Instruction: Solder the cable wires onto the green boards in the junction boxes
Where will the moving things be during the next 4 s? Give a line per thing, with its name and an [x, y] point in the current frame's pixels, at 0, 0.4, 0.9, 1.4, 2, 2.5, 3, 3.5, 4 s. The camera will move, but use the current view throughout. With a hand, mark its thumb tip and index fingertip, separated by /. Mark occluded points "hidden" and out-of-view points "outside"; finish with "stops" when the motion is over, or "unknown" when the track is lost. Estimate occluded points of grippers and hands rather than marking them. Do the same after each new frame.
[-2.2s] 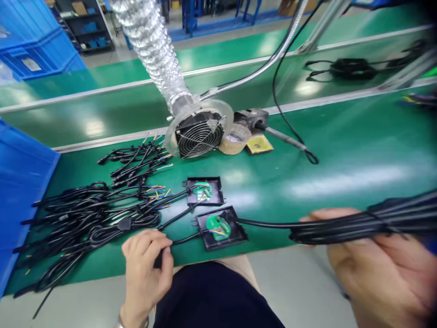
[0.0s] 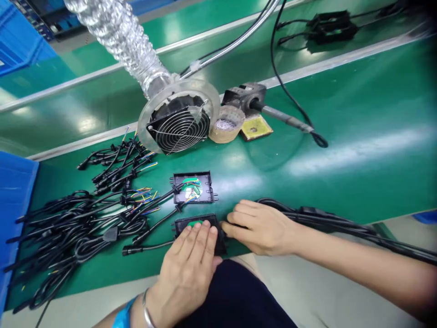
bundled long black cable: [109, 237] [109, 237] [117, 226] [208, 194] [217, 203] [252, 231] [280, 179] stops
left hand: [217, 258]/[217, 232] [218, 267]/[216, 232] [220, 262]/[203, 215] [220, 255]/[203, 212] [218, 248]/[203, 210] [213, 246]/[216, 215] [193, 191]/[193, 169] [194, 188]/[194, 177] [193, 193]/[198, 181]
right hand: [232, 230]/[222, 229] [185, 211]/[186, 214] [162, 201]/[164, 200] [233, 202]/[246, 197] [218, 190]/[217, 192] [218, 185]/[213, 189] [209, 181]/[210, 182] [212, 184]/[212, 187] [216, 188]/[215, 192]

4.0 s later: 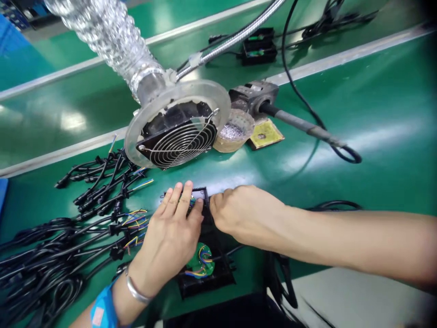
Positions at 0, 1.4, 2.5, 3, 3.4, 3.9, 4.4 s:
black junction box with wired green board: [203, 264] [203, 264] [203, 264] [203, 264] [203, 264] [203, 264] [198, 281]
black junction box with wired green board: [195, 204] [186, 210] [176, 216] [176, 213] [176, 216] [177, 224] [186, 221]
left hand: [197, 220]/[202, 202] [211, 240]/[207, 209] [148, 214]/[152, 217] [147, 220]/[154, 223] [154, 221]/[155, 216] [156, 264]/[161, 255] [170, 303]/[176, 295]
right hand: [224, 211]/[223, 215] [223, 233]/[208, 208] [170, 216]/[164, 214] [170, 215]/[169, 219] [168, 221]/[173, 218] [169, 251]/[167, 225] [185, 300]/[184, 298]

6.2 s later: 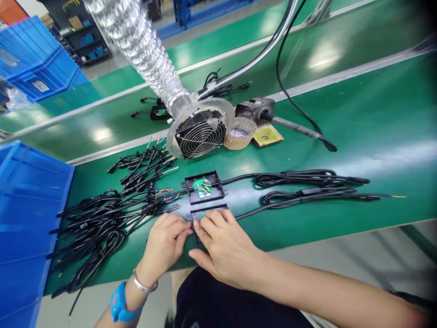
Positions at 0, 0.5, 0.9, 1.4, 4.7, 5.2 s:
black junction box with wired green board: [209, 221] [207, 224] [207, 224] [211, 214] [71, 139] [71, 139]
black junction box with wired green board: [204, 188] [202, 191] [206, 188] [81, 124] stops
left hand: [188, 228]/[192, 229] [180, 198]/[187, 189] [182, 204]/[186, 198] [187, 227]/[192, 225] unknown
right hand: [190, 251]/[194, 227] [196, 200]/[198, 188] [202, 215]/[195, 200] [193, 248]/[193, 224] [79, 143]/[68, 140] unknown

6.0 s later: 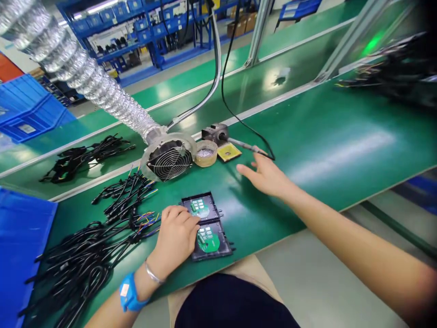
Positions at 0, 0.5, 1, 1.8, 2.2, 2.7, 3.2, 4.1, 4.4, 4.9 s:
gray soldering iron: [249, 147] [244, 145] [254, 203] [223, 216] [226, 218] [226, 220] [220, 230] [254, 202] [258, 200] [254, 200]
short black cable with colored wires: hidden hidden hidden [171, 250] [175, 244] [175, 243] [167, 213] [150, 224] [151, 222] [153, 220]
left hand: [197, 224]/[200, 221] [192, 227]/[197, 222] [138, 205]/[148, 200] [190, 216]/[187, 223] [192, 215]/[192, 220] [189, 213]/[188, 217] [182, 201]/[179, 208] [185, 202]/[190, 202] stops
right hand: [236, 165]/[243, 148] [220, 143]/[223, 135] [221, 189]/[211, 176] [192, 206]/[196, 196] [195, 207]/[197, 194] [195, 209]/[196, 193] [198, 218]/[196, 214] [223, 196]/[210, 183] [223, 194]/[216, 190] [220, 194]/[212, 190]

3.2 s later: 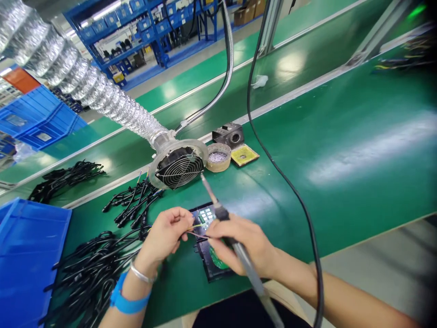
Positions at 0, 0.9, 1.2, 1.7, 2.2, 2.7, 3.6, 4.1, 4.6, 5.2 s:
gray soldering iron: [240, 251] [282, 219] [285, 214] [280, 215] [280, 215] [281, 216] [288, 220] [290, 220] [300, 223] [296, 227]
short black cable with colored wires: [179, 230] [160, 237] [161, 236] [164, 234] [165, 232] [166, 230] [167, 231] [166, 227] [165, 231] [166, 232]
left hand: [195, 215]/[192, 222] [198, 212]/[203, 212] [199, 211]/[202, 210] [199, 211]/[203, 208] [202, 210]/[204, 206] [202, 209]/[204, 205] [203, 209]/[206, 206] [206, 215]/[210, 217] [208, 212]/[210, 212] [208, 211]/[210, 214]
right hand: [215, 237]/[212, 235] [243, 211]/[227, 196] [241, 206]/[233, 202] [239, 206]/[229, 202] [238, 206]/[229, 202] [240, 206]/[229, 199] [247, 211]/[236, 201] [247, 208]/[238, 200] [254, 210]/[244, 202] [252, 216]/[242, 209]

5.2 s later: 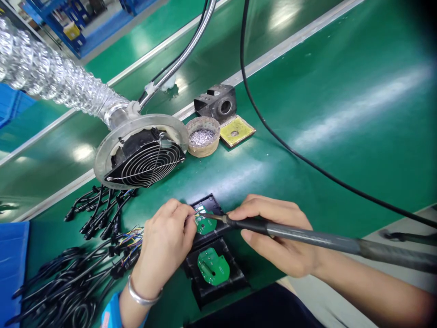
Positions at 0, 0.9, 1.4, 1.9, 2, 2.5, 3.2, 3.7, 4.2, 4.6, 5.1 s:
black junction box with green board: [206, 219] [208, 218] [206, 217] [207, 217] [207, 216] [212, 217] [213, 216] [214, 216] [212, 223] [196, 223] [194, 236]
gray soldering iron: [304, 236] [292, 277] [310, 270] [304, 268] [307, 269] [325, 266] [316, 259] [326, 270] [275, 248] [242, 264] [275, 287]
short black cable with colored wires: [134, 256] [139, 253] [138, 255] [138, 254] [138, 254] [142, 253] [146, 250] [146, 250] [143, 258] [150, 250] [150, 250]
short black cable with colored wires: hidden hidden hidden hidden hidden hidden hidden hidden hidden [119, 206] [94, 239]
left hand: [190, 215]/[192, 218] [190, 212]/[191, 218] [189, 212]/[192, 218] [187, 213]/[191, 217] [188, 214]/[191, 217] [200, 218]/[201, 221] [199, 218]/[203, 221] [199, 217]/[202, 223] [200, 224]/[201, 227] [121, 213]/[126, 210] [80, 253]/[89, 233]
right hand: [246, 227]/[233, 223] [245, 245]/[227, 243] [258, 248]/[243, 243] [249, 242]/[234, 238] [251, 242]/[236, 237] [267, 245]/[252, 238] [262, 241]/[248, 240] [265, 245]/[250, 247] [234, 248]/[224, 233] [214, 246]/[202, 233] [213, 253]/[208, 236]

